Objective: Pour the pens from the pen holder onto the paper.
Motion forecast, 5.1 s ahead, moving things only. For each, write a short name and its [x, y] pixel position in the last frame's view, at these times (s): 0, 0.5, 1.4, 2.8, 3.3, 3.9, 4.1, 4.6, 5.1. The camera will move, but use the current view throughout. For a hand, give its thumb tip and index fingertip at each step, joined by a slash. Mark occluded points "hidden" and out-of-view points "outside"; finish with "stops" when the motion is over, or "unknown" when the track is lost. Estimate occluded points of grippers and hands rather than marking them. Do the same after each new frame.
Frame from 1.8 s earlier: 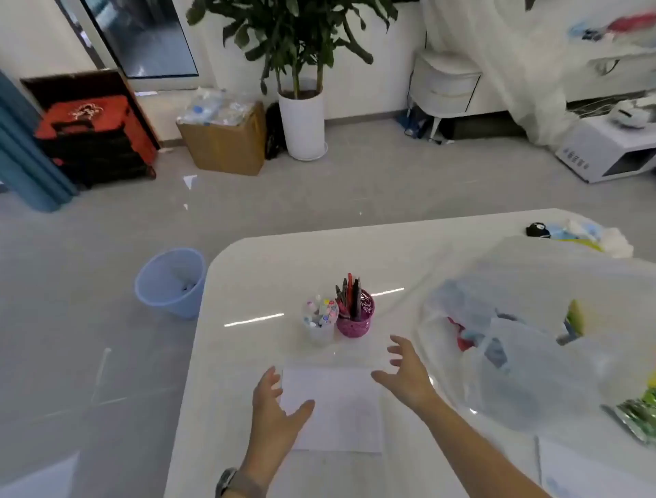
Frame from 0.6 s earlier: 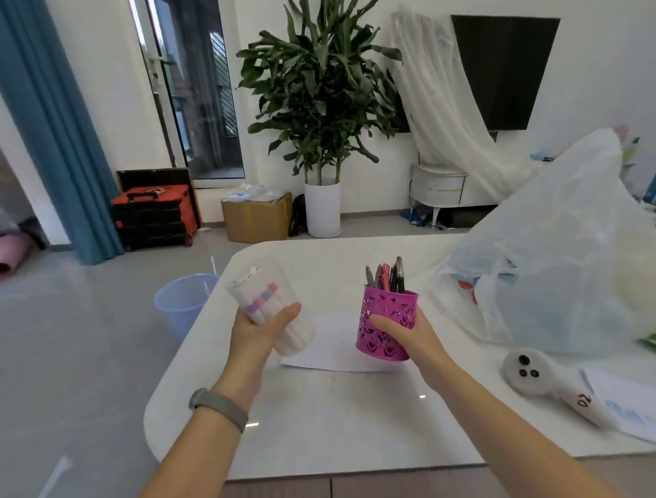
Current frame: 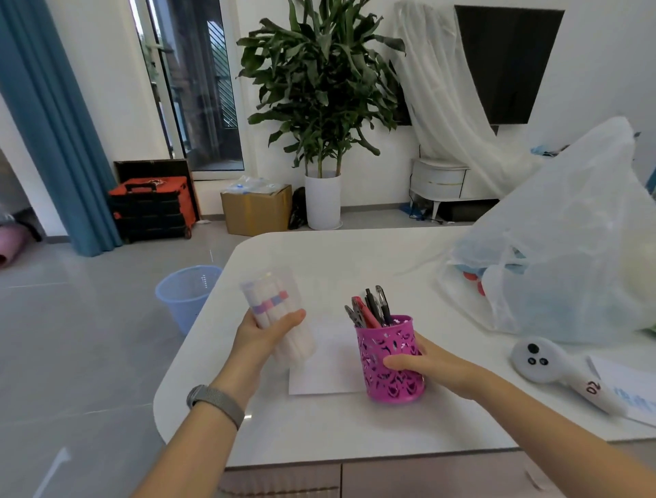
pink perforated pen holder: [391, 359] [393, 304] [377, 307] [419, 300] [419, 301] [419, 301] [419, 301] [420, 302] [428, 300]
clear plastic cup: [279, 316] [291, 308] [280, 302] [294, 299] [302, 303] [281, 294] [265, 289] [256, 288] [211, 312]
bunch of white markers: [276, 313] [289, 303] [277, 298] [292, 304] [309, 311] [312, 316] [313, 316] [322, 318] [308, 324]
clear gel pen with black cap: hidden hidden [354, 338] [354, 354] stops
clear gel pen with red cap: hidden hidden [347, 317] [342, 331] [342, 331] [342, 331] hidden hidden hidden
left hand: [308, 314]/[289, 293] [315, 308]/[298, 289] [304, 305]/[279, 291] [286, 323]/[287, 282] [288, 328]/[303, 290] [258, 311]/[286, 277] [243, 311]/[269, 275] [228, 300]/[264, 269] [198, 336]/[220, 301]
right hand: [383, 366]/[372, 331] [374, 313]/[392, 282] [370, 328]/[369, 283] [396, 306]/[430, 281] [398, 308]/[431, 280] [398, 310]/[430, 281] [398, 310]/[430, 280] [399, 309]/[432, 281] [406, 306]/[440, 279]

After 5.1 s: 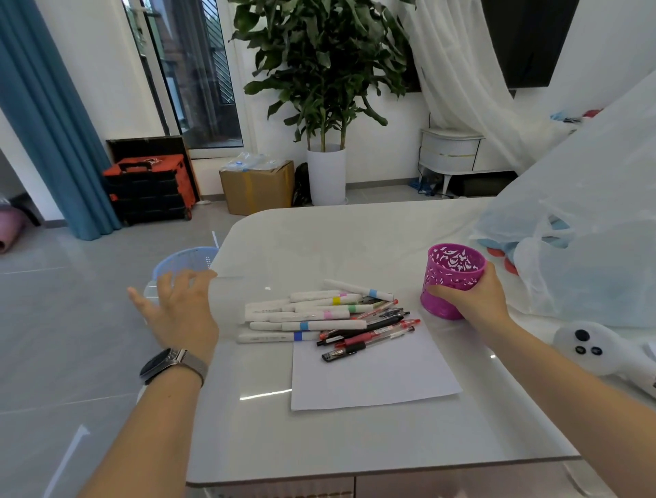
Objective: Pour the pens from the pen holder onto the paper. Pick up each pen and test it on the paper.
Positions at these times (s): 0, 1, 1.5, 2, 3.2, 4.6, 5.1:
pink perforated pen holder: [452, 280] [415, 258] [391, 244] stops
clear plastic cup: [200, 298] [234, 251] [274, 238] stops
bunch of white markers: [311, 312] [311, 312] [311, 312] [315, 308] [309, 295] stops
white sheet of paper: [370, 366] [370, 366] [370, 366] [370, 366] [374, 352] [395, 366] [395, 366]
clear gel pen with black cap: [367, 344] [367, 344] [367, 344] [363, 345] [375, 303] [382, 313] [408, 301]
black retractable pen: [363, 329] [363, 329] [363, 329] [359, 330] [371, 296] stops
left hand: [187, 326]/[212, 286] [268, 270]/[225, 254] [296, 251]/[261, 237] [306, 325]/[268, 298] [336, 358]/[338, 329] [351, 321]/[351, 307] [364, 326]/[353, 348]
right hand: [425, 288]/[465, 256] [394, 261]/[431, 236] [385, 251]/[429, 237] [375, 347]/[360, 297] [378, 327]/[357, 304] [368, 314]/[366, 314] [380, 301]/[365, 306]

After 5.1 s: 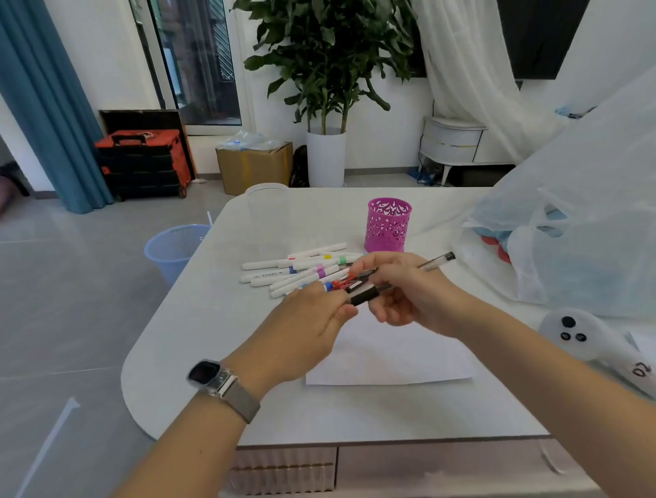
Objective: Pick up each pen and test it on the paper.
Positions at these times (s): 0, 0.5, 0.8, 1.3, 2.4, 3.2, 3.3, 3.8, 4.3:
clear gel pen with black cap: [400, 278] [442, 256] [424, 271] [418, 280] [353, 276] [447, 280] [454, 292] [422, 300] [427, 325]
left hand: [354, 302]/[342, 323] [332, 313]/[307, 343] [321, 312]/[293, 331] [355, 359]/[336, 344] [353, 357]/[328, 339] [334, 298]/[332, 310] [351, 303]/[349, 308] [367, 309]/[366, 303] [365, 329]/[372, 357]
right hand: [371, 278]/[356, 281] [414, 265]/[431, 262] [387, 266]/[367, 271] [368, 278]/[378, 290] [325, 289]/[337, 294] [396, 271]/[382, 275] [406, 275]/[403, 292] [400, 278]/[391, 303] [399, 319]/[392, 335]

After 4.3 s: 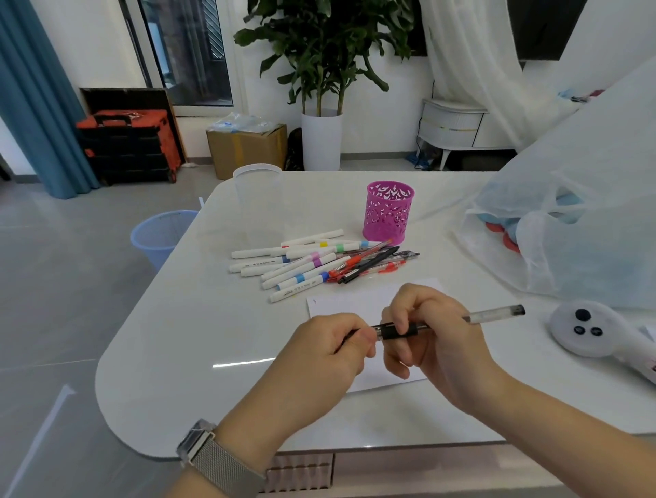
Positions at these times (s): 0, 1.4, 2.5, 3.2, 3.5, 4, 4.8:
clear gel pen with black cap: [436, 322] [427, 249] [452, 286] stops
black retractable pen: [369, 265] [369, 265] [378, 245] [426, 266] [382, 267] [362, 284] [358, 276]
left hand: [366, 327]/[375, 360] [329, 298]/[328, 304] [329, 303]/[329, 309] [334, 339]/[331, 314] [336, 359]/[330, 320] [337, 363]/[326, 319] [337, 366]/[325, 321]
right hand: [405, 316]/[398, 335] [419, 227]/[409, 223] [376, 245]/[366, 247] [446, 197]/[447, 257] [385, 240]/[344, 262] [324, 278]/[330, 279] [327, 286]/[341, 293]

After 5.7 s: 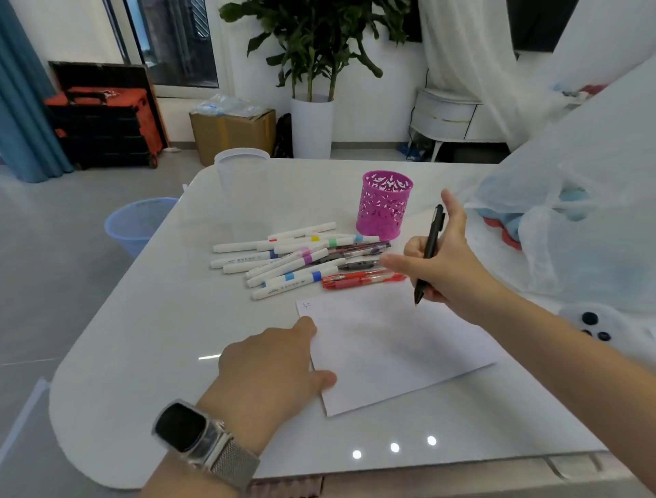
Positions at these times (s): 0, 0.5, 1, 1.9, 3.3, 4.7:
black retractable pen: [429, 254] [460, 293] [475, 299] [486, 289] stops
gray translucent retractable pen: [359, 264] [359, 264] [359, 264] [381, 269] [464, 312] [355, 283]
left hand: [338, 363]/[322, 315] [341, 379]/[317, 320] [342, 387]/[319, 322] [346, 389]/[319, 323] [323, 311]/[329, 305] [346, 386]/[323, 341]
right hand: [380, 260]/[432, 191] [424, 254]/[433, 225] [439, 247]/[441, 231] [422, 269]/[387, 243] [452, 214]/[460, 267] [322, 292]/[338, 303]

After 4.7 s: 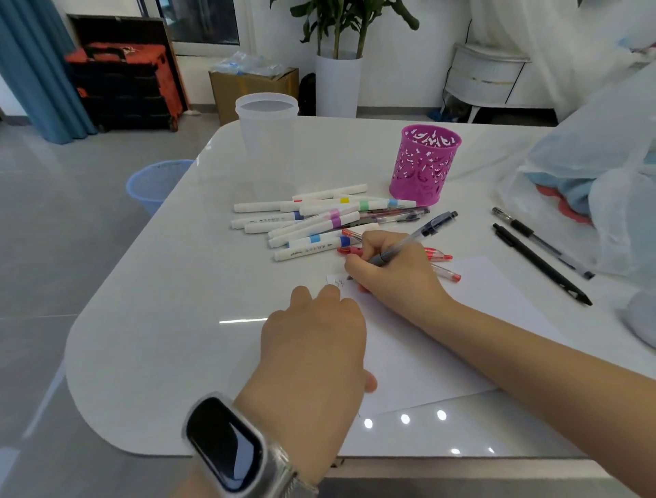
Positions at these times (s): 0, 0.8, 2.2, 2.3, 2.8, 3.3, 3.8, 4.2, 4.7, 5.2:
gray translucent retractable pen: [404, 244] [437, 235] [311, 294] [293, 272] [165, 289] [169, 270] [127, 280] [175, 261] [152, 274] [152, 274]
clear gel pen with red cap: [425, 264] [425, 264] [425, 264] [425, 264] [425, 264] [425, 264] [425, 264] [425, 264] [425, 264] [396, 234]
left hand: [378, 363]/[353, 312] [376, 358]/[355, 297] [272, 183]/[260, 208] [244, 172]/[268, 188] [138, 195]/[149, 179] [39, 159]/[95, 179] [23, 170]/[62, 179] [41, 171]/[72, 181] [92, 180]/[112, 184] [282, 224]/[283, 194]
right hand: [353, 259]/[370, 272] [366, 232]/[387, 252] [307, 336]/[335, 360] [299, 325]/[319, 352] [169, 325]/[157, 344] [171, 298]/[176, 320] [142, 288]/[175, 299] [165, 283]/[170, 266] [280, 226]/[273, 203] [397, 238]/[396, 235]

